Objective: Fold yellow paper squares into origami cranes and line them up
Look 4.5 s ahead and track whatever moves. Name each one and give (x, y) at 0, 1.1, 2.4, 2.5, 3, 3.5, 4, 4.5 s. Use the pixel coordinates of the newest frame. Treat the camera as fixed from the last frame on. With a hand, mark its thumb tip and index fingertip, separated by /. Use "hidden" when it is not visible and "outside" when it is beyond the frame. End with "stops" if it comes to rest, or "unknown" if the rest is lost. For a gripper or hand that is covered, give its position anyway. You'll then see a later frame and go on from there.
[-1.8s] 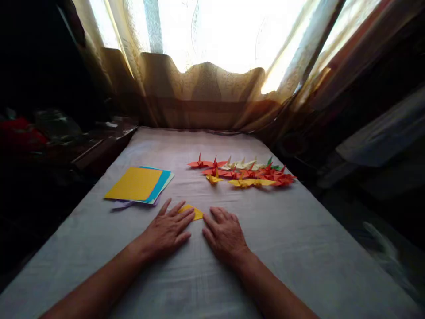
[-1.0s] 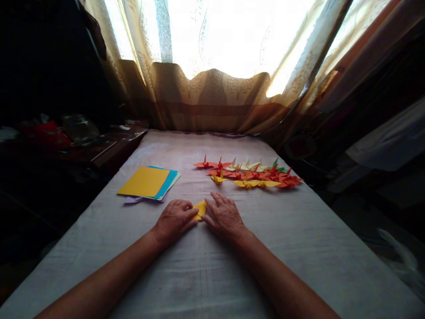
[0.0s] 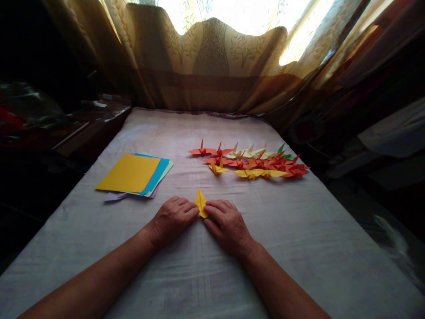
left hand: (197, 214)/(195, 216) (196, 207)/(190, 212) (194, 208)/(190, 211) (193, 209)/(190, 211) (190, 211)/(190, 212) (192, 210)/(198, 198) (199, 219)/(201, 201) (198, 215)/(195, 191)
right hand: (206, 218)/(201, 210) (205, 203)/(211, 208) (208, 206)/(210, 208) (210, 206)/(210, 208) (206, 210)/(203, 205) (214, 203)/(210, 203) (208, 204)/(206, 205) (211, 202)/(210, 204)

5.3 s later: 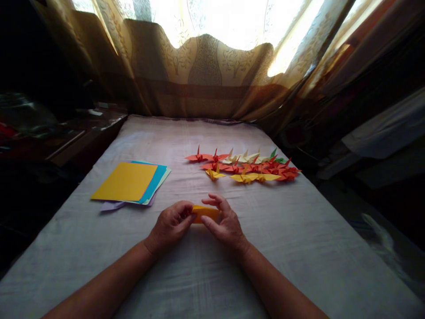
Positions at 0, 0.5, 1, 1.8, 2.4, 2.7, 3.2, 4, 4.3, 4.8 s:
partly folded yellow origami paper: (203, 214) (199, 209) (196, 208) (195, 208) (189, 202) (195, 202) (194, 204) (194, 207) (196, 205) (199, 204)
stack of colored paper squares: (130, 183) (130, 183) (130, 183) (130, 183) (130, 183) (130, 183) (130, 183) (130, 172) (130, 181) (132, 184)
left hand: (194, 215)/(194, 210) (192, 208)/(191, 206) (187, 205)/(185, 190) (186, 209)/(187, 191) (183, 210)/(180, 207) (196, 215)/(191, 214) (186, 222)/(192, 210) (126, 182)/(132, 181) (140, 195)/(144, 189) (184, 211)/(192, 199)
right hand: (206, 216)/(208, 196) (207, 216)/(207, 197) (201, 221)/(200, 218) (210, 211)/(206, 209) (206, 216)/(200, 204) (204, 212)/(198, 205) (200, 218)/(195, 207) (201, 220)/(196, 209) (202, 219)/(198, 208) (207, 212)/(203, 216)

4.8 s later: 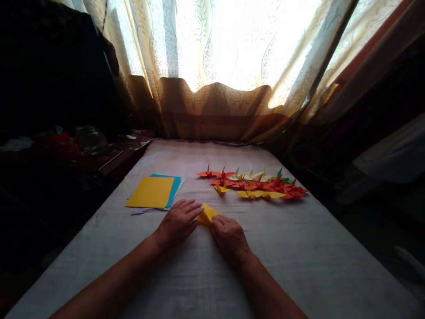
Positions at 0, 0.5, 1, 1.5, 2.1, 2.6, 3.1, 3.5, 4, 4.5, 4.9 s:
left hand: (194, 219)/(201, 209) (202, 220)/(202, 222) (202, 222)/(205, 222) (199, 215)/(201, 215) (197, 213)/(197, 214) (199, 207)/(197, 217) (201, 209)/(202, 214) (204, 213)/(201, 215) stops
right hand: (214, 223)/(211, 227) (215, 222)/(212, 227) (213, 221)/(207, 221) (218, 219)/(215, 216) (212, 215)/(212, 214) (213, 211)/(214, 217) (212, 211)/(212, 217) (212, 212)/(211, 213) (213, 197)/(213, 204) (216, 197)/(214, 203) (214, 203)/(211, 198)

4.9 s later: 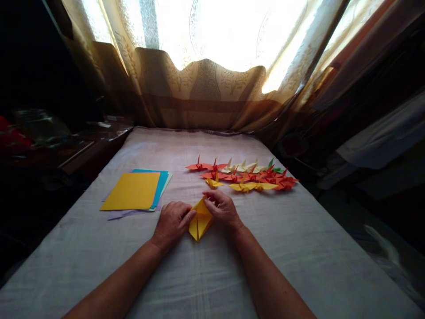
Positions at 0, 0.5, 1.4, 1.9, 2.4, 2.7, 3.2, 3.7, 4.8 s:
right hand: (206, 201)/(202, 195) (207, 196)/(205, 200) (205, 196)/(204, 200) (199, 202)/(202, 203) (201, 199)/(202, 203) (202, 198)/(201, 204) (203, 196)/(203, 205) (209, 206)/(208, 201) (209, 211)/(206, 213)

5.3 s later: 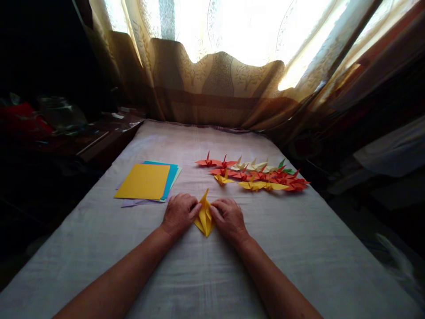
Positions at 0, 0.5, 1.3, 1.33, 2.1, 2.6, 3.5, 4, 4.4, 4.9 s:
left hand: (199, 205)/(196, 208) (206, 195)/(207, 194) (207, 196)/(206, 190) (208, 196)/(206, 190) (209, 193)/(204, 199) (209, 194)/(207, 196) (210, 192)/(206, 195) (209, 191)/(207, 194) (209, 196)/(207, 196) (209, 196)/(207, 197)
right hand: (211, 206)/(209, 208) (212, 207)/(209, 210) (212, 206)/(212, 211) (212, 206)/(212, 211) (211, 209)/(211, 212) (211, 209)/(211, 212) (211, 209)/(211, 212) (212, 209)/(211, 212) (212, 209)/(211, 212) (214, 194)/(210, 192)

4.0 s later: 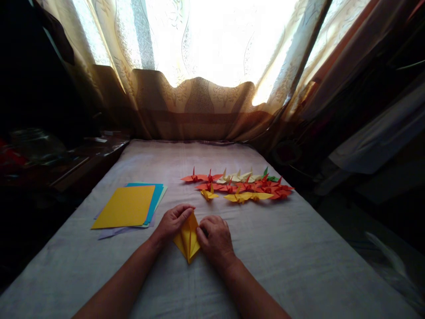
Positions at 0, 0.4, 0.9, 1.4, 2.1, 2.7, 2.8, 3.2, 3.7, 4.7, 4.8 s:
left hand: (193, 210)/(193, 212) (194, 215)/(193, 215) (194, 215)/(193, 216) (195, 216)/(194, 219) (189, 255)/(197, 232) (193, 275)/(195, 242) (193, 277)/(195, 242) (194, 278)/(196, 242) (194, 278)/(197, 242) (195, 281)/(199, 243) (195, 284)/(199, 245)
right hand: (200, 228)/(199, 233) (200, 228)/(199, 232) (200, 212)/(197, 210) (195, 208)/(195, 214) (195, 206)/(194, 212) (194, 209)/(193, 212) (195, 209)/(193, 213) (202, 211)/(199, 213) (203, 232)/(203, 237) (201, 239)/(190, 227) (199, 241)/(190, 227)

